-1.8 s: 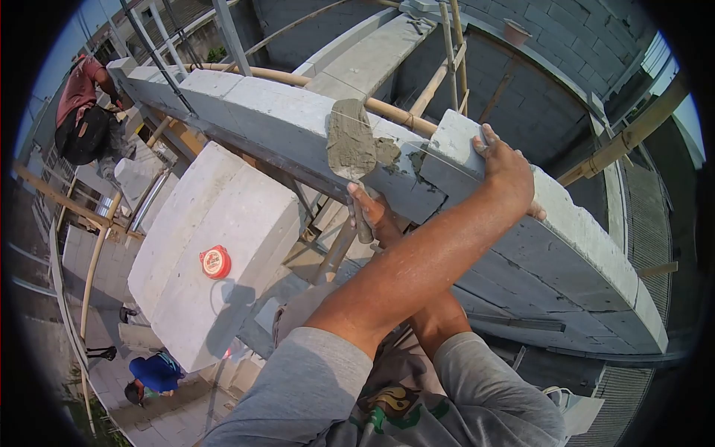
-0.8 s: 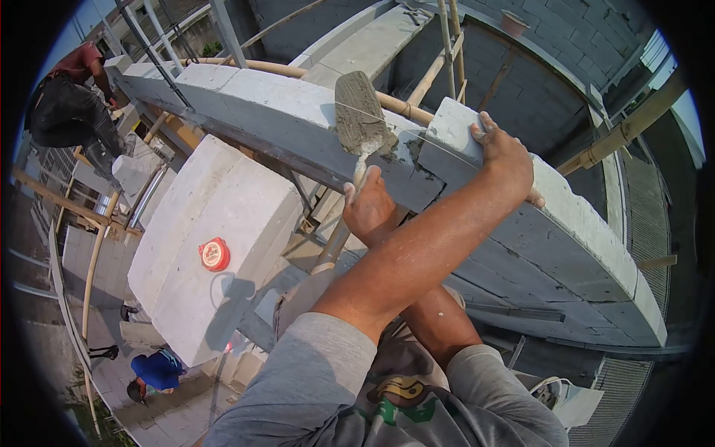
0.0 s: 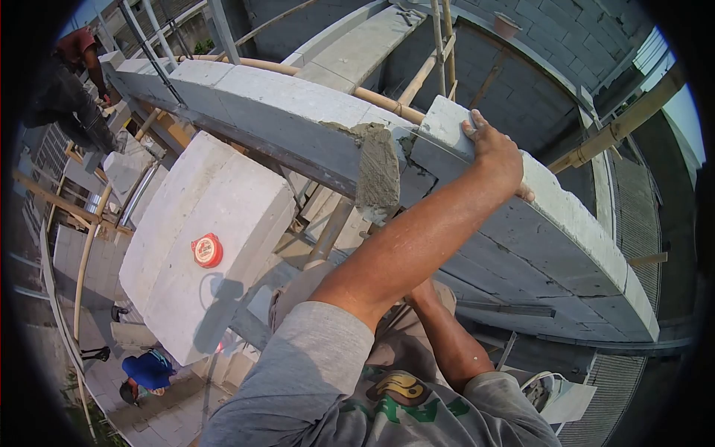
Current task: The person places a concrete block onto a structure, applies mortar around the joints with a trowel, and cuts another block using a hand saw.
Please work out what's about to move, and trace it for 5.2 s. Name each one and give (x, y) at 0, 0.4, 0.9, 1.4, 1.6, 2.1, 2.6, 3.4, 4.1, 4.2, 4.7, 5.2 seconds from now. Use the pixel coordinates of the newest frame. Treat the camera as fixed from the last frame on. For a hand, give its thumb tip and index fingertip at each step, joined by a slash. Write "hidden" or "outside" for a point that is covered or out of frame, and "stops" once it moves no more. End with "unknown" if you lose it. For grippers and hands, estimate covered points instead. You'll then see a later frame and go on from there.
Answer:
steel mortar trowel with wooden handle: (379, 190) (387, 195) (373, 165) (372, 189) (383, 192) (462, 247) (491, 263) (454, 221) (459, 203) (465, 207) (412, 200) (442, 204)
left hand: (523, 204)/(496, 150) (526, 198)/(497, 142) (526, 205)/(500, 143) (526, 204)/(500, 141) (528, 201)/(501, 139) (524, 182)/(489, 140) (527, 179)/(494, 131) (539, 174)/(495, 132) (539, 173)/(497, 131) (541, 175)/(496, 136) (538, 174)/(494, 128) (539, 178)/(495, 130)
right hand: (377, 263)/(381, 244) (408, 246)/(393, 243) (384, 201)/(376, 213) (375, 240)/(377, 242) (385, 269)/(385, 267) (456, 281)/(449, 285) (484, 299)/(472, 302) (461, 256)/(456, 247) (456, 234)/(455, 239) (464, 239)/(461, 241) (420, 231)/(423, 228) (450, 238)/(449, 228)

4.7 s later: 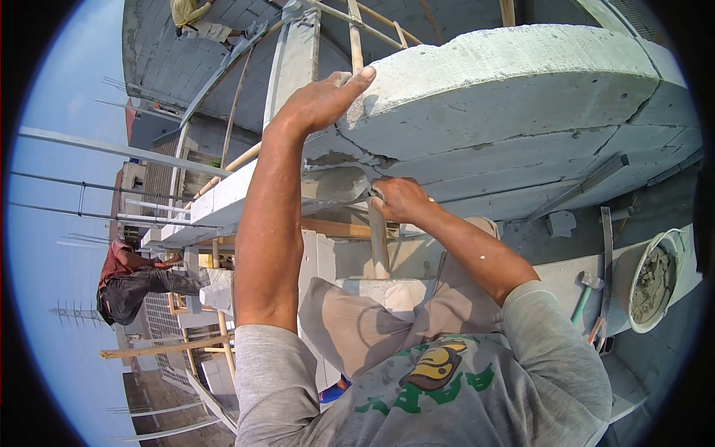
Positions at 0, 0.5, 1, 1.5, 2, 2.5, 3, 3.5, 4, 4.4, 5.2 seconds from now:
steel mortar trowel with wooden handle: (346, 186) (360, 172) (319, 217) (273, 202) (279, 201) (299, 193) (379, 206) (432, 167) (427, 199) (430, 167) (319, 225)
left hand: (371, 78)/(334, 78) (376, 79)/(335, 80) (371, 73)/(353, 72) (358, 77)/(346, 71) (356, 80)/(343, 73) (360, 79)/(341, 66) (366, 79)/(345, 70) (368, 81)/(343, 78) (371, 83)/(345, 79) (368, 77)/(342, 78) (357, 78)/(341, 77)
right hand: (373, 203)/(381, 195) (390, 192)/(393, 181) (349, 242)/(353, 224) (279, 233)/(286, 221) (288, 236)/(298, 224) (313, 230)/(321, 211) (406, 226)/(405, 211) (448, 190)/(458, 192) (450, 218)/(455, 210) (447, 187)/(459, 189) (342, 239)/(347, 225)

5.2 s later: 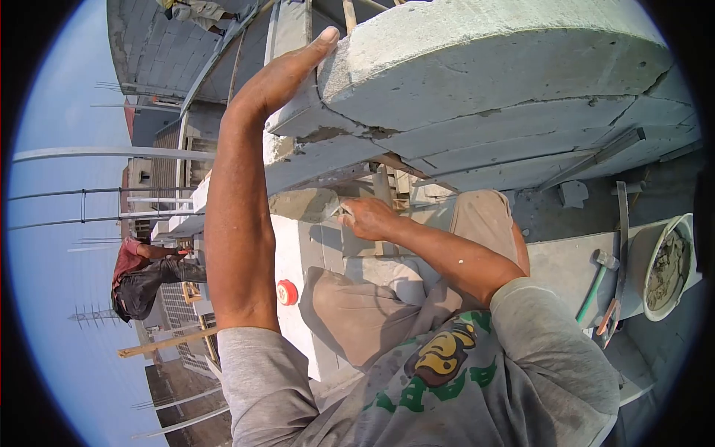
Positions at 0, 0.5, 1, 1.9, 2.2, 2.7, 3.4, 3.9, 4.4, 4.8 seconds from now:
steel mortar trowel with wooden handle: (317, 206) (345, 191) (427, 146) (641, 195) hidden (671, 267) (671, 267) (682, 280) (481, 177) (420, 137)
left hand: (335, 43)/(323, 46) (342, 46)/(324, 49) (353, 50)/(326, 49) (332, 35)/(314, 44) (294, 75)/(289, 51) (300, 80)/(295, 63) (303, 79)/(296, 63) (295, 78)/(295, 61) (306, 81)/(302, 61) (307, 79)/(299, 60)
right hand: (342, 219)/(347, 203) (348, 213)/(353, 215) (443, 174)/(455, 173) (638, 254)/(650, 220) unknown

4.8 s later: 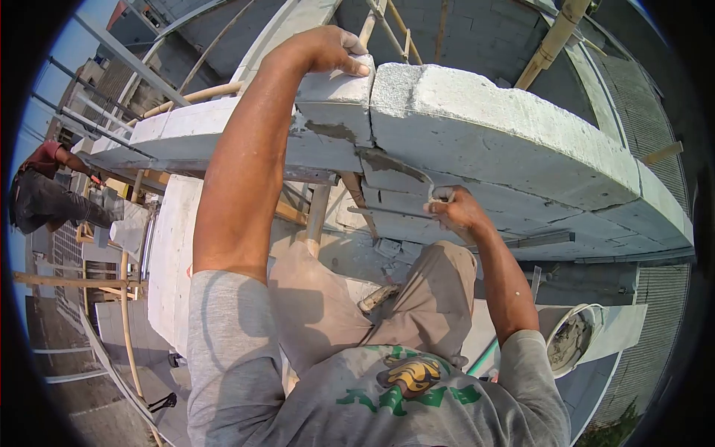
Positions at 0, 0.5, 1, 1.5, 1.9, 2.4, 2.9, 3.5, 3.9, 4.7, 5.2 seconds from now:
steel mortar trowel with wooden handle: (413, 175) (430, 202) (403, 177) (422, 206) (497, 247) (470, 49) (423, 77) (432, 82) (433, 99) (421, 101) (433, 102)
left hand: (363, 76)/(359, 54) (364, 78)/(357, 54) (363, 76)/(359, 53) (361, 79)/(353, 66) (363, 79)/(359, 68) (362, 83)/(347, 66) (362, 81)/(351, 67) (362, 81)/(351, 68) (360, 83)/(345, 68) (361, 81)/(334, 63) (364, 78)/(336, 65)
right hand: (427, 208)/(433, 212) (442, 232)/(447, 224) (419, 207)/(429, 202) (458, 239)/(470, 225) (546, 280)/(560, 258) (522, 55)/(518, 45) (440, 67)/(439, 67) (461, 73)/(460, 73) (464, 92)/(460, 93) (453, 93)/(445, 90) (461, 94)/(455, 92)

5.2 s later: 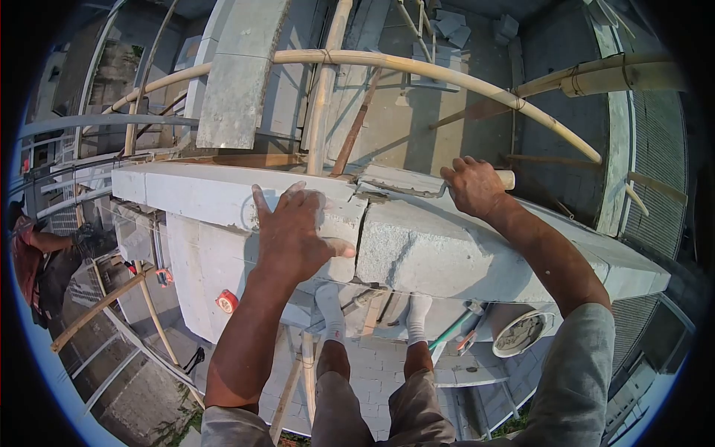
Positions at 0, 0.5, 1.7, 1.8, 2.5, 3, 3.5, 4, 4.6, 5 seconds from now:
steel mortar trowel with wooden handle: (425, 192) (442, 186) (412, 192) (409, 193) (448, 237) (422, 243) (457, 329) (438, 259) (500, 301) (449, 251)
left hand: (349, 251)/(317, 197) (349, 252)/(313, 198) (349, 253)/(314, 197) (349, 254)/(315, 200) (350, 253)/(310, 197) (346, 360)/(314, 340) (342, 391)/(316, 376) (317, 392)/(296, 378) (320, 381)/(303, 367) (323, 385)/(307, 373)
right hand: (457, 187)/(452, 178) (481, 184)/(480, 177) (448, 190)/(448, 185) (445, 188)/(445, 183) (498, 251)/(501, 234) (448, 252)/(452, 230) (502, 356)/(510, 337) (433, 265)/(421, 273) (488, 345)/(514, 321) (459, 300)/(473, 276)

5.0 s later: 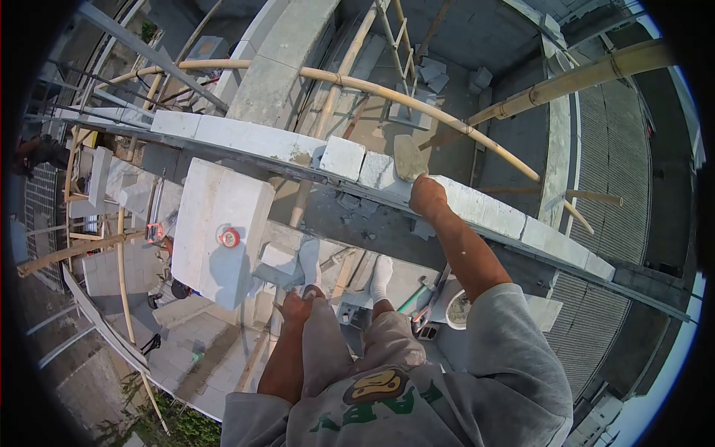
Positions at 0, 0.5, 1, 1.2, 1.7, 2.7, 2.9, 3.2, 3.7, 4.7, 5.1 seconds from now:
steel mortar trowel with wooden handle: (410, 165) (448, 158) (448, 162) (440, 160) (404, 151) (401, 181) (396, 170) (401, 178) (415, 183) (467, 228) (476, 287)
left hand: (312, 293)/(297, 290) (307, 281)/(293, 277) (309, 284)/(295, 283) (316, 280)/(300, 281) (312, 283)/(300, 284) (329, 289)/(318, 288) (330, 289)/(317, 290) (333, 290)/(322, 289) (340, 286)/(324, 283) (335, 286)/(318, 284) (334, 299)/(318, 294)
right hand: (416, 194)/(423, 183) (468, 184)/(476, 183) (461, 176)/(473, 182) (454, 179)/(464, 183) (426, 171)/(432, 171) (435, 194)/(438, 183) (431, 186)/(429, 173) (433, 197)/(428, 189) (448, 205)/(444, 193) (478, 260)/(486, 245) (477, 312)/(483, 307)

